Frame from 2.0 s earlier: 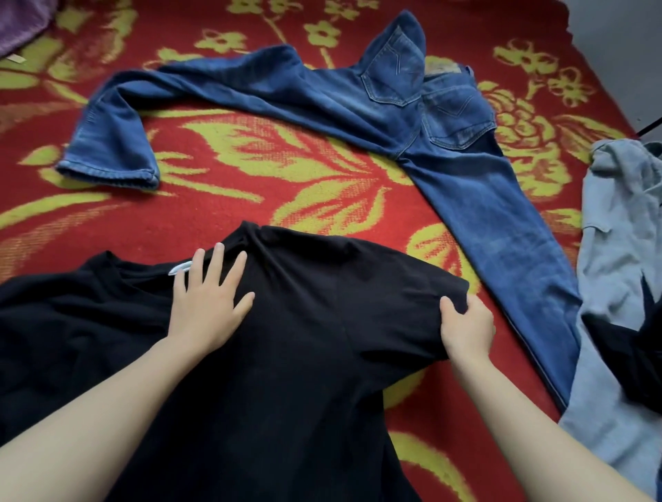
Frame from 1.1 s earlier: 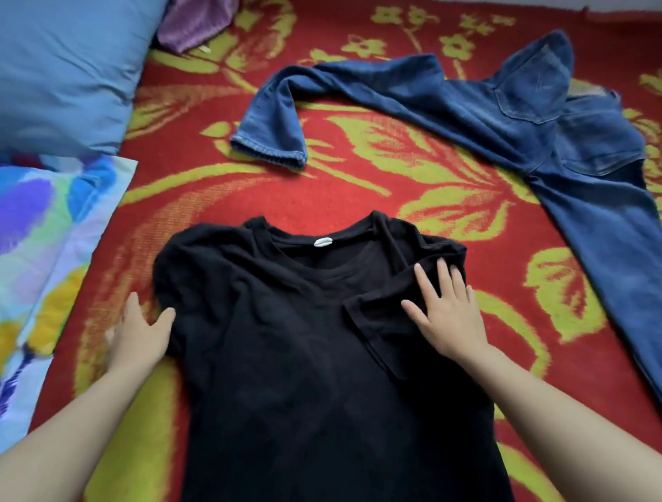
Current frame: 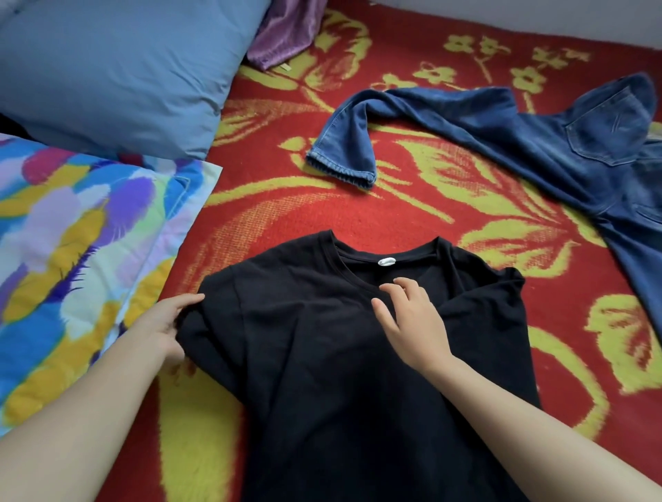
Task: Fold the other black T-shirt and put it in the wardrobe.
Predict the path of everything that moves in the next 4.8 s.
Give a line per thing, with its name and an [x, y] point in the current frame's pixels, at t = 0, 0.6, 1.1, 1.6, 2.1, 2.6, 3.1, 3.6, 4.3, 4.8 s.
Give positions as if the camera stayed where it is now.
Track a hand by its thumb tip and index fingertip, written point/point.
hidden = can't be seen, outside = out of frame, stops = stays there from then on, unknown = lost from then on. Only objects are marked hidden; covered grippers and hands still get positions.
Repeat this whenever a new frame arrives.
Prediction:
black T-shirt: [383, 409] [385, 418] [393, 421] [392, 424] [392, 429] [389, 440] [395, 446] [383, 488] [386, 485] outside
left hand: [216, 300]/[216, 306] [159, 314]/[167, 312] [262, 346]/[235, 322] [252, 409]/[238, 415] [228, 419]/[226, 417] [209, 388]/[227, 394] [247, 455]/[244, 501] outside outside outside
right hand: [370, 296]/[381, 282] [376, 318]/[381, 304] [365, 339]/[372, 329] [324, 358]/[335, 363] [296, 398]/[288, 392] [287, 367]/[283, 365] [334, 413]/[337, 393] outside outside outside

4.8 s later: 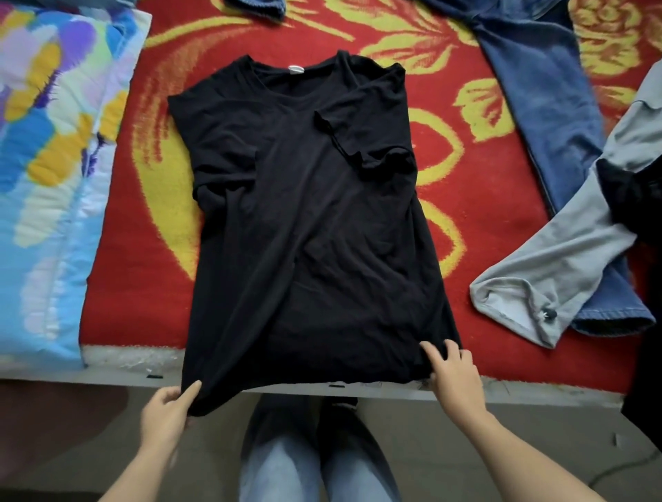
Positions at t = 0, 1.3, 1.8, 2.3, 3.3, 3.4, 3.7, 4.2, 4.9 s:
black T-shirt: [310, 228] [309, 242] [305, 207] [303, 183] [298, 167] [301, 160] [305, 202] [309, 214] [305, 194]
left hand: [200, 383]/[193, 388] [181, 239]/[181, 248] [199, 131]/[197, 124] [224, 90]/[207, 74] [203, 87]/[209, 81] [198, 98]/[206, 98] [219, 190]/[216, 197] [218, 162]/[213, 154] [175, 123]/[180, 125]
right hand: [438, 398]/[431, 363] [415, 221]/[417, 225] [394, 124]/[394, 112] [375, 92]/[391, 70] [396, 71]/[403, 87] [404, 84]/[405, 94] [409, 183]/[409, 181] [403, 152]/[403, 149] [444, 132]/[438, 126]

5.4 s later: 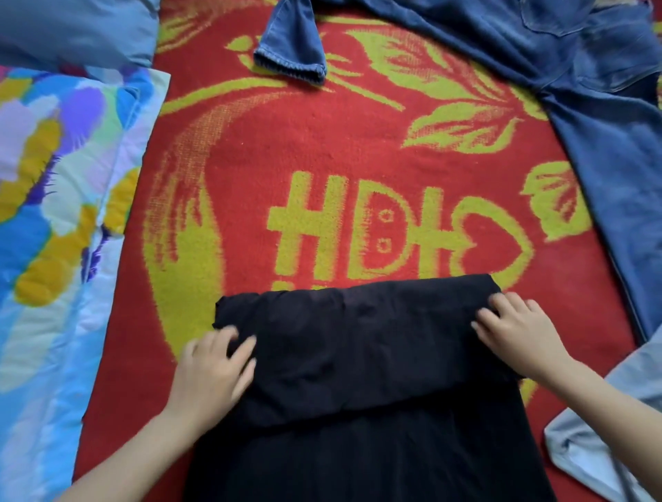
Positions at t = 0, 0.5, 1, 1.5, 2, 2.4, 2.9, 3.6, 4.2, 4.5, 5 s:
black T-shirt: [362, 388] [354, 376] [343, 381] [338, 392] [334, 390] [336, 384] [243, 393] [243, 385] [251, 400] outside hidden
left hand: [255, 349]/[246, 336] [228, 284]/[231, 280] [170, 367]/[200, 358] [309, 398]/[298, 355] [173, 369]/[141, 347] [281, 420]/[265, 378] [131, 414]/[118, 401] [261, 476]/[259, 391] [208, 446]/[206, 384] outside unknown
right hand: [473, 309]/[491, 324] [484, 275]/[485, 268] [539, 355]/[534, 351] [384, 389]/[393, 360] [481, 374]/[499, 342] [464, 390]/[479, 387] [201, 453]/[222, 382] [336, 412]/[282, 400] [286, 406]/[252, 410] outside unknown

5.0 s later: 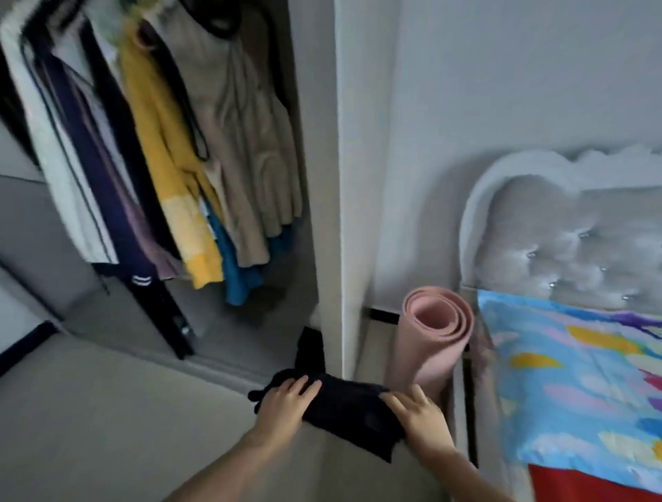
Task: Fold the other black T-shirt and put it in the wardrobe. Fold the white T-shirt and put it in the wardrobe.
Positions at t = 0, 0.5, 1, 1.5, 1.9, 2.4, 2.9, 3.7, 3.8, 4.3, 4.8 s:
black T-shirt: [339, 412] [192, 374] [227, 333] [290, 332] [304, 350] [274, 320] hidden hidden hidden hidden hidden
left hand: [280, 458]/[311, 411] [145, 439]/[171, 391] [190, 369]/[211, 342] [270, 338]/[281, 330] [269, 391]/[287, 371] [234, 363]/[253, 341] [205, 415]/[236, 405] unknown
right hand: [395, 428]/[381, 402] [238, 365]/[225, 350] [263, 338]/[253, 323] [306, 361]/[309, 340] [312, 369]/[311, 355] [274, 370]/[286, 358] outside unknown

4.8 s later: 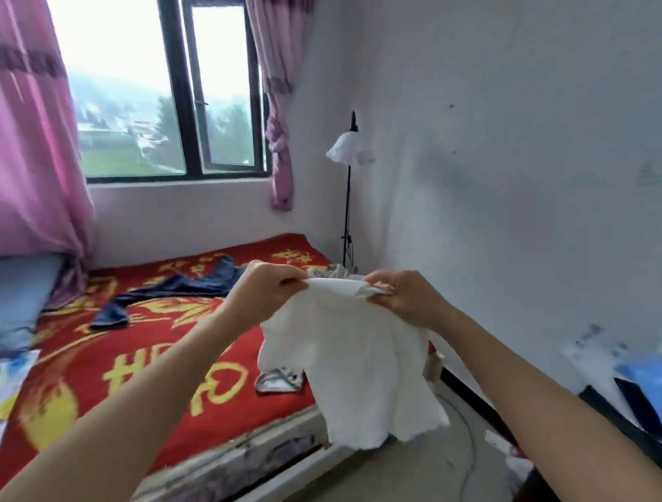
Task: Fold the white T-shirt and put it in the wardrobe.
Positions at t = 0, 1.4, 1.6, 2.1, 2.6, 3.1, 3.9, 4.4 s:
white sleeveless T-shirt: [357, 357] [179, 293] [178, 291] [165, 288] [135, 270] [141, 251] [116, 285] [99, 238]
left hand: [300, 286]/[302, 282] [156, 249]/[152, 255] [153, 239]/[153, 243] [122, 234]/[123, 235] [136, 248]/[100, 245] [99, 267]/[88, 291] [49, 263]/[43, 269] [22, 194]/[20, 199]
right hand: [367, 299]/[360, 287] [189, 290]/[194, 299] [188, 299]/[196, 303] [167, 261]/[165, 265] [123, 192]/[130, 198] [160, 168]/[165, 175] [193, 224]/[194, 236] [173, 176]/[167, 182]

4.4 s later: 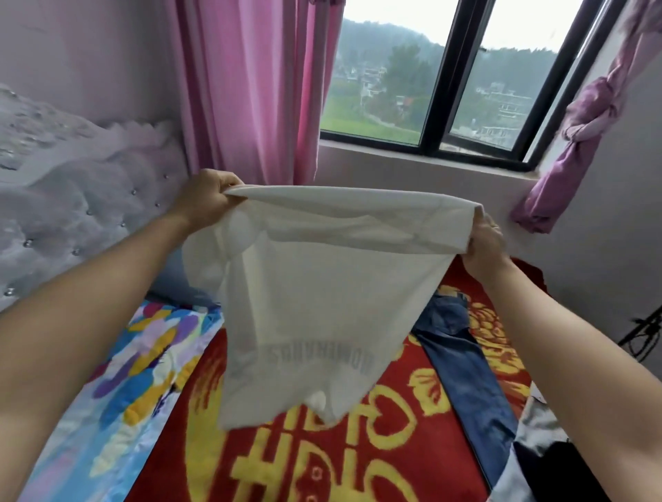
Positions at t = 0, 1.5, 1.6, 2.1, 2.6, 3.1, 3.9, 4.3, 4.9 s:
white sleeveless T-shirt: [321, 295] [299, 469] [295, 449] [299, 412] [307, 423] [308, 421] [306, 335] [315, 227] [300, 306]
left hand: [250, 195]/[247, 198] [244, 397]/[243, 395] [246, 388]/[246, 387] [258, 372]/[261, 364] [279, 368]/[283, 360] [271, 359]/[273, 363] [248, 222]/[254, 229] [221, 130]/[237, 139] [210, 165]/[204, 160]
right hand: [474, 202]/[458, 211] [358, 403]/[369, 418] [358, 401]/[366, 412] [340, 367]/[341, 373] [352, 389]/[362, 385] [366, 388]/[365, 391] [421, 256]/[418, 259] [468, 189]/[452, 190] [424, 232]/[437, 211]

